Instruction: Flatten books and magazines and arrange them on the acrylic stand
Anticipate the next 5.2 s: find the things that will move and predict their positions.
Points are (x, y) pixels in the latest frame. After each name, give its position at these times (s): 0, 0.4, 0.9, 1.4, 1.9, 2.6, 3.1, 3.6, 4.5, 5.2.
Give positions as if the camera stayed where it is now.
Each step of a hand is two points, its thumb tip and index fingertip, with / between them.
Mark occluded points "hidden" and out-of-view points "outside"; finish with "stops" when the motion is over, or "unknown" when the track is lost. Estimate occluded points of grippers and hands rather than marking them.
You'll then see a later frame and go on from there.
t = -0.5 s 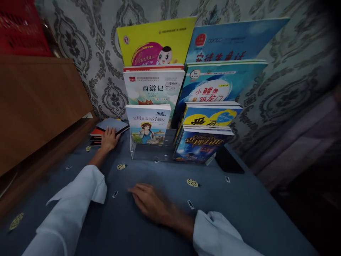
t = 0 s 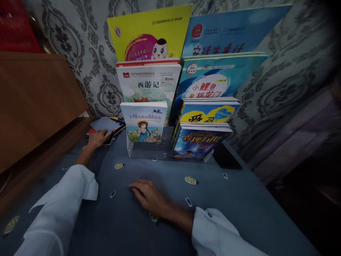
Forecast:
thin grey-blue notebook: (103, 128) (99, 131) (98, 147) (103, 171) (113, 180) (162, 195) (204, 210) (212, 212) (213, 226) (216, 227)
right hand: (133, 189)/(125, 188) (133, 189)/(125, 189) (133, 189)/(125, 188) (144, 192)/(135, 190) (177, 187)/(168, 183) (205, 187)/(195, 182) (204, 188)/(194, 184) (201, 189)/(193, 183) (233, 244)/(224, 226) (183, 198)/(174, 182)

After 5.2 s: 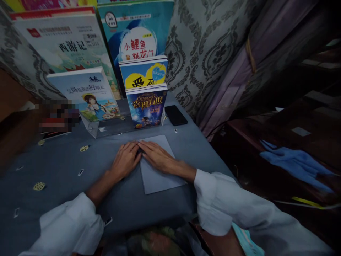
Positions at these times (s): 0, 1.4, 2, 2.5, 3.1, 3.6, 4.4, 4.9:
left hand: (139, 152)/(141, 146) (148, 157)/(146, 144) (165, 158)/(166, 141) (169, 156)/(168, 140) (168, 155)/(168, 143) (168, 156)/(171, 147) (173, 170)/(177, 161) (177, 185)/(184, 175)
right hand: (142, 155)/(135, 145) (164, 139)/(159, 130) (169, 133)/(160, 128) (169, 132)/(160, 129) (169, 132)/(159, 131) (168, 134)/(159, 136) (167, 134)/(160, 139) (167, 134)/(161, 139)

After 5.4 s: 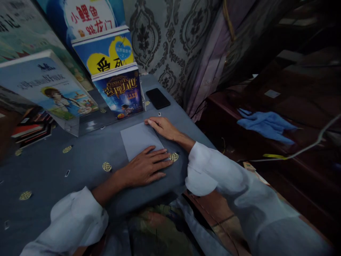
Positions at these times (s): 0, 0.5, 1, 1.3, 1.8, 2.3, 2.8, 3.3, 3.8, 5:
left hand: (165, 175)/(173, 163) (151, 146)/(153, 134) (129, 152)/(128, 133) (128, 169)/(131, 147) (134, 208)/(142, 182) (128, 161)/(133, 148) (132, 163)/(136, 148) (132, 163)/(136, 147) (138, 151)/(136, 135) (155, 133)/(151, 118)
right hand: (147, 121)/(144, 126) (147, 120)/(142, 119) (146, 128)/(141, 125) (146, 130)/(141, 127) (146, 131)/(140, 127) (127, 209)/(122, 186) (156, 191)/(150, 169) (165, 177)/(157, 160) (164, 171)/(156, 155) (161, 165)/(155, 149)

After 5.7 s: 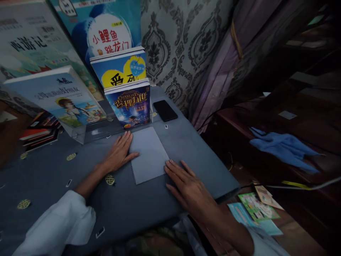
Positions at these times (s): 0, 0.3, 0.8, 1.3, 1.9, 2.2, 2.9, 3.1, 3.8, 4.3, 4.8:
thin grey-blue notebook: (149, 154) (149, 154) (149, 154) (149, 154) (149, 154) (149, 158) (159, 192) (157, 195) (139, 154) stops
left hand: (137, 154)/(133, 134) (138, 154)/(134, 135) (139, 154)/(134, 135) (145, 172)/(142, 144) (151, 196)/(150, 160) (154, 209)/(153, 167) (145, 231)/(158, 211) (141, 243)/(153, 210) (121, 156)/(119, 148) (122, 156)/(125, 147) (125, 149)/(124, 139)
right hand: (168, 182)/(160, 167) (146, 159)/(137, 150) (146, 139)/(145, 129) (146, 139)/(144, 129) (147, 147)/(144, 136) (153, 164)/(150, 149) (181, 245)/(163, 200) (180, 214)/(163, 194) (149, 151)/(152, 150) (151, 152)/(147, 148) (148, 145)/(143, 139)

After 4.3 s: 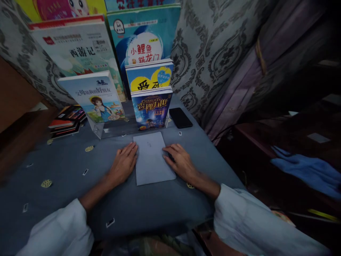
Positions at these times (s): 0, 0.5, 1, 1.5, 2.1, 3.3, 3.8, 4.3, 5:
left hand: (136, 155)/(139, 147) (140, 149)/(139, 139) (147, 148)/(147, 138) (161, 145)/(163, 134) (161, 146)/(164, 138) (170, 190)/(180, 181) (139, 146)/(143, 139) (134, 144)/(141, 135) (140, 147)/(143, 137)
right hand: (164, 155)/(160, 151) (162, 148)/(157, 142) (162, 146)/(157, 139) (166, 145)/(161, 131) (168, 143)/(164, 129) (166, 140)/(159, 135) (157, 144)/(154, 135) (130, 171)/(129, 155) (160, 170)/(156, 152)

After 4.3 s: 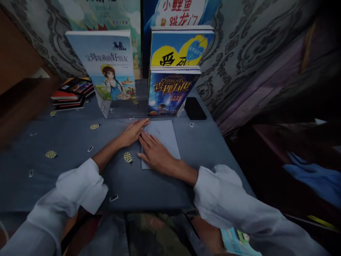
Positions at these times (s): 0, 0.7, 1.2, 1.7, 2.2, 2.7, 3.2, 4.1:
left hand: (142, 128)/(151, 120) (149, 132)/(152, 123) (96, 135)/(93, 126) (33, 140)/(33, 137) (150, 147)/(149, 134) (150, 147)/(149, 135) (151, 142)/(148, 129) (148, 134)/(146, 124)
right hand: (136, 154)/(135, 138) (166, 158)/(165, 139) (164, 138)/(163, 124) (164, 137)/(164, 125) (160, 136)/(159, 124) (157, 135)/(155, 123) (162, 130)/(163, 121) (162, 147)/(163, 133)

